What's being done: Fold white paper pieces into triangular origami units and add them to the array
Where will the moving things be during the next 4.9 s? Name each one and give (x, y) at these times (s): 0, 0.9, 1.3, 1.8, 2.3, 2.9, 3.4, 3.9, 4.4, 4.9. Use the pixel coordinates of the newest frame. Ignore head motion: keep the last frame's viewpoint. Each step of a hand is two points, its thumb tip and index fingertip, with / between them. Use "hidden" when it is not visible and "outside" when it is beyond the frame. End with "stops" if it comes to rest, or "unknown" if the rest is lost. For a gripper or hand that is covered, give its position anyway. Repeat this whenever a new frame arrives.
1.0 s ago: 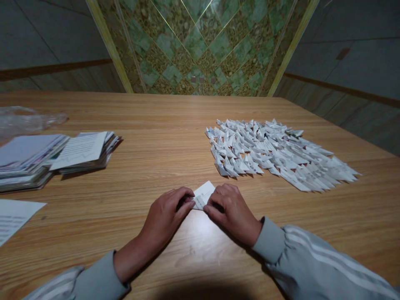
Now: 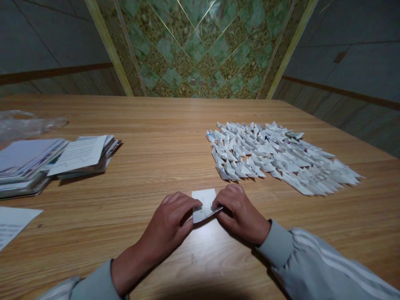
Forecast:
folded white printed paper: (205, 205) (202, 200) (203, 199) (204, 200) (206, 200) (205, 200) (202, 197) (204, 198) (198, 211) (198, 208)
left hand: (198, 215)/(202, 210) (195, 211)/(199, 210) (194, 210)/(200, 204) (205, 237)/(213, 209) (201, 240)/(213, 210) (197, 243)/(208, 211) (186, 241)/(198, 208) (187, 218)/(192, 194) (191, 224)/(190, 229) (193, 223)/(185, 228)
right hand: (217, 210)/(214, 212) (208, 202)/(216, 206) (213, 198)/(217, 205) (215, 200)/(217, 203) (215, 198)/(218, 202) (220, 198)/(215, 184) (217, 198)/(217, 195) (212, 204)/(214, 207) (201, 227)/(205, 219) (209, 224)/(207, 220)

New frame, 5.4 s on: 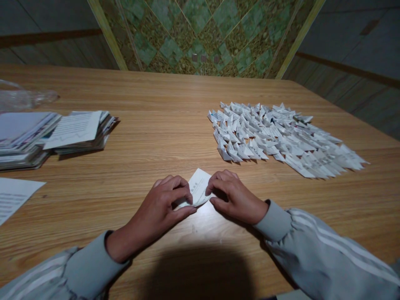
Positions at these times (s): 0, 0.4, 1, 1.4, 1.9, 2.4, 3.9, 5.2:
folded white printed paper: (199, 188) (199, 187) (198, 186) (198, 186) (199, 184) (205, 180) (204, 195) (208, 194)
left hand: (196, 206)/(191, 206) (196, 202)/(191, 205) (191, 194)/(185, 199) (192, 196)/(189, 191) (195, 196)/(193, 200) (186, 188)/(188, 187) unknown
right hand: (214, 197)/(207, 196) (211, 200)/(209, 199) (203, 195)/(208, 194) (207, 195)/(208, 193) (201, 198)/(203, 193) (208, 184)/(212, 189) (208, 196)/(213, 192) (222, 183)/(214, 173)

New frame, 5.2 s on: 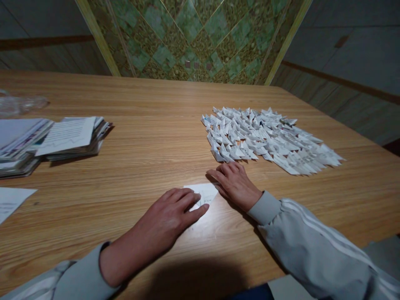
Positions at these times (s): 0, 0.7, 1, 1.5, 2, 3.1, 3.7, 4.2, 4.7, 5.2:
folded white printed paper: (202, 194) (200, 195) (199, 194) (200, 196) (201, 197) (201, 196) (201, 195) (202, 196) (200, 202) (201, 187)
left hand: (192, 215)/(208, 210) (188, 194)/(191, 184) (192, 193)/(189, 189) (192, 193)/(194, 188) (197, 192)/(198, 190) (190, 199)/(199, 194) (174, 201)/(186, 194) (194, 194)/(195, 185) (194, 202)/(193, 198) (195, 194)/(198, 194)
right hand: (216, 183)/(208, 174) (205, 195)/(206, 185) (205, 194)/(207, 186) (204, 194)/(206, 187) (205, 193)/(206, 189) (208, 198)/(208, 197) (221, 198)/(221, 203) (213, 195)/(218, 198) (205, 204)/(204, 191) (205, 187)/(208, 192)

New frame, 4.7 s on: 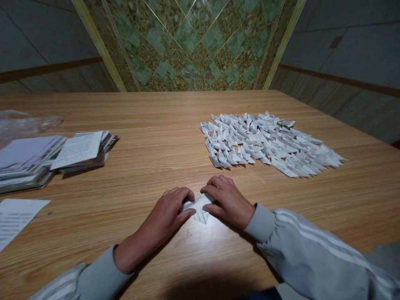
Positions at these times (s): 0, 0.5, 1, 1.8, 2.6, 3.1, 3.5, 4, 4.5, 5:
folded white printed paper: (199, 208) (198, 193) (199, 194) (200, 194) (199, 193) (199, 193) (200, 192) (198, 193) (199, 188) (199, 189)
left hand: (193, 208)/(193, 204) (192, 200)/(195, 200) (192, 202)/(190, 207) (192, 200)/(190, 205) (189, 196)/(184, 200) (188, 196)/(182, 199) (193, 204)/(204, 199) (176, 211)/(185, 203) (193, 196)/(191, 199) (201, 193)/(200, 190)
right hand: (204, 209)/(203, 196) (202, 192)/(206, 197) (205, 199)/(208, 201) (205, 203)/(210, 198) (207, 193)/(214, 195) (207, 193)/(213, 193) (210, 192)/(213, 190) (209, 192)/(207, 189) (202, 203)/(204, 196) (201, 189)/(202, 192)

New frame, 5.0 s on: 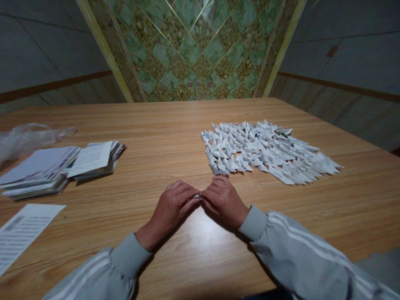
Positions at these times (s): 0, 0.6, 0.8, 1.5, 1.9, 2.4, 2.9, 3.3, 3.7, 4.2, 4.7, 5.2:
folded white printed paper: (199, 196) (196, 202) (194, 202) (199, 189) (193, 196) (194, 205) (197, 202) (199, 202) (198, 201) (194, 209) (196, 220) (200, 210)
left hand: (200, 199)/(200, 196) (186, 196)/(185, 208) (184, 196)/(184, 205) (190, 197)/(196, 201) (200, 203)/(199, 207) (198, 202)/(193, 207) (197, 202)/(192, 205) (198, 208)/(198, 190) (199, 203)/(199, 191) (193, 206)/(192, 205) (194, 212)/(200, 213) (197, 202)/(199, 205)
right hand: (201, 196)/(201, 198) (203, 198)/(206, 201) (204, 199)/(203, 203) (204, 196)/(197, 192) (195, 212)/(188, 190) (193, 211)/(185, 203) (199, 204)/(190, 192) (205, 206)/(194, 188) (203, 206)/(193, 184) (203, 207)/(195, 202) (197, 203)/(198, 204) (202, 196)/(202, 201)

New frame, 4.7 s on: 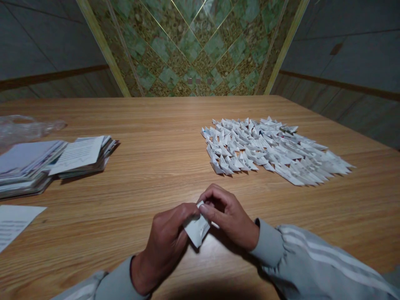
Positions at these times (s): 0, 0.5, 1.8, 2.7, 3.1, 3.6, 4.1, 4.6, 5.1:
folded white printed paper: (198, 227) (202, 215) (208, 208) (204, 210) (204, 214) (207, 213) (202, 200) (205, 196) (199, 194)
left hand: (195, 217)/(202, 218) (199, 206)/(200, 208) (198, 208)/(202, 202) (197, 204)/(198, 207) (197, 202)/(196, 215) (202, 207)/(198, 219) (205, 207)/(202, 209) (206, 209)/(203, 202) (201, 204)/(199, 204)
right hand: (199, 207)/(200, 208) (204, 199)/(205, 204) (210, 189)/(214, 198) (208, 193)/(212, 202) (205, 199)/(206, 205) (205, 196)/(210, 206) (204, 201)/(205, 184) (202, 204)/(203, 183) (204, 198)/(207, 198)

